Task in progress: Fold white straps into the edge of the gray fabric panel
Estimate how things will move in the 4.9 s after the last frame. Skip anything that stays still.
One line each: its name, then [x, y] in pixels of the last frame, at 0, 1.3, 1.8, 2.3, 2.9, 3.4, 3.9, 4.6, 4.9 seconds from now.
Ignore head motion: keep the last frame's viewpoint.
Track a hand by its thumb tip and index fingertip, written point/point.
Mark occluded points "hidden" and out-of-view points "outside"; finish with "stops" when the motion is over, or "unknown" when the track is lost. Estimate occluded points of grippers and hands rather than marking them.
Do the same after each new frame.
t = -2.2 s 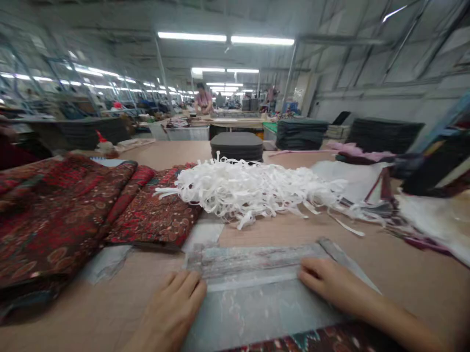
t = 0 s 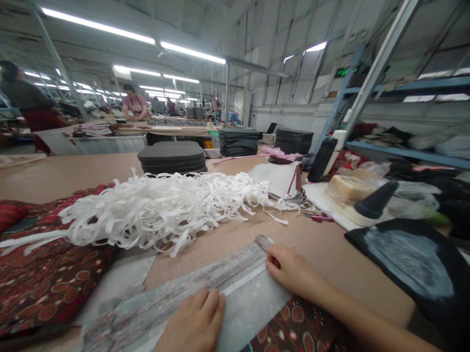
gray fabric panel: [206, 303] [247, 302] stops
white strap: [228, 290] hidden hidden hidden hidden hidden hidden [259, 289] [259, 289]
thin tape scrap: hidden hidden hidden hidden [364, 180] [335, 183] [315, 195] [283, 216] [286, 209]
right hand: [272, 262]/[272, 268] [326, 211]/[328, 206] [316, 199]/[317, 196] [342, 187]/[338, 186] [380, 180]/[378, 178] [361, 190]/[353, 182] [334, 191]/[328, 198] [293, 220]/[291, 226] [306, 208]/[297, 208]

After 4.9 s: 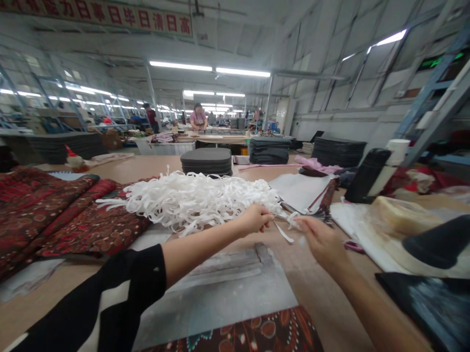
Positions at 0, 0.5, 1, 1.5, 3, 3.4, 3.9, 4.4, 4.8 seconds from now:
gray fabric panel: [220, 291] [220, 291] [192, 283] [195, 279] [190, 282] [202, 276] [235, 277] [229, 274] [225, 276]
white strap: [213, 276] [213, 276] [182, 279] [186, 277] [226, 277] [261, 278] [274, 269] [269, 268] hidden
thin tape scrap: [294, 223] [318, 247] stops
left hand: [277, 219]/[274, 221] [271, 246]/[270, 229] [249, 284]/[253, 286] [254, 284]/[259, 279] [227, 280]/[233, 285] [258, 273]/[258, 272] [256, 268]/[257, 268] [255, 276]/[261, 279] [240, 280]/[254, 277]
right hand: [308, 224]/[301, 223] [273, 245]/[273, 251] [268, 264]/[268, 271] [270, 266]/[272, 269] [282, 283]/[279, 287] [286, 290]/[281, 295] [282, 268]/[275, 240] [275, 271]/[266, 275] [271, 275]/[265, 280]

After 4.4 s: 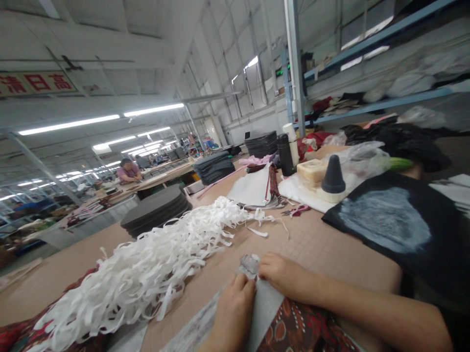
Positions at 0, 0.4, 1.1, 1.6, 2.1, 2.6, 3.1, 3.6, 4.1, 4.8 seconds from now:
gray fabric panel: [228, 313] [226, 318] outside outside outside outside outside outside outside outside
left hand: [251, 292]/[258, 290] [243, 307]/[252, 293] outside outside outside outside outside outside outside outside
right hand: [263, 273]/[259, 282] [261, 279]/[260, 288] [222, 335]/[220, 342] [234, 319]/[234, 331] outside outside outside outside outside outside

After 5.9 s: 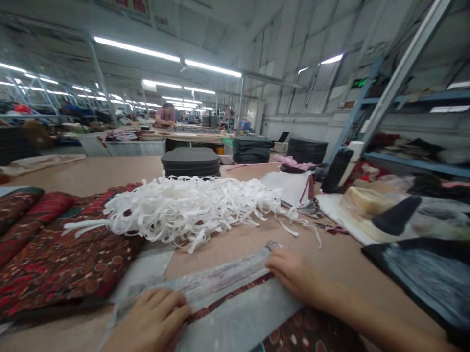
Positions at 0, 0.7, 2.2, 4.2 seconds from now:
gray fabric panel: [220, 303] [233, 289] [231, 287] [226, 287]
right hand: [272, 269]/[268, 276] [285, 254]/[283, 259] [283, 258]/[283, 254] [219, 200]/[214, 198]

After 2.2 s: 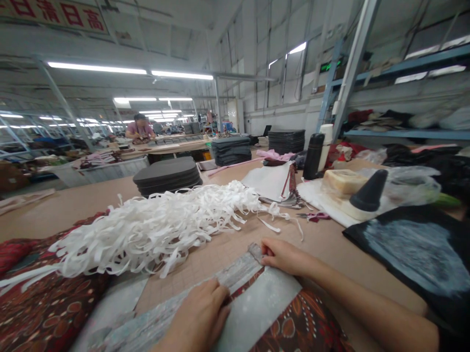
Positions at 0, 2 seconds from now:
right hand: [265, 261]/[265, 256] [189, 214]/[186, 212]

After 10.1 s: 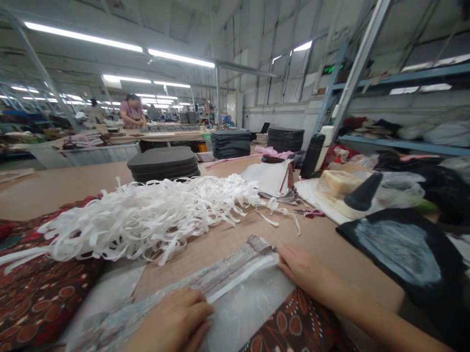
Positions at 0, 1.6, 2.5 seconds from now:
gray fabric panel: [213, 303] [223, 294] [220, 295]
white strap: [228, 285] [224, 285] [202, 305]
left hand: [206, 318]/[215, 325] [187, 320]/[185, 323] [249, 281]/[256, 269]
right hand: [284, 263]/[285, 268] [272, 256]/[265, 244] [270, 261]/[266, 264]

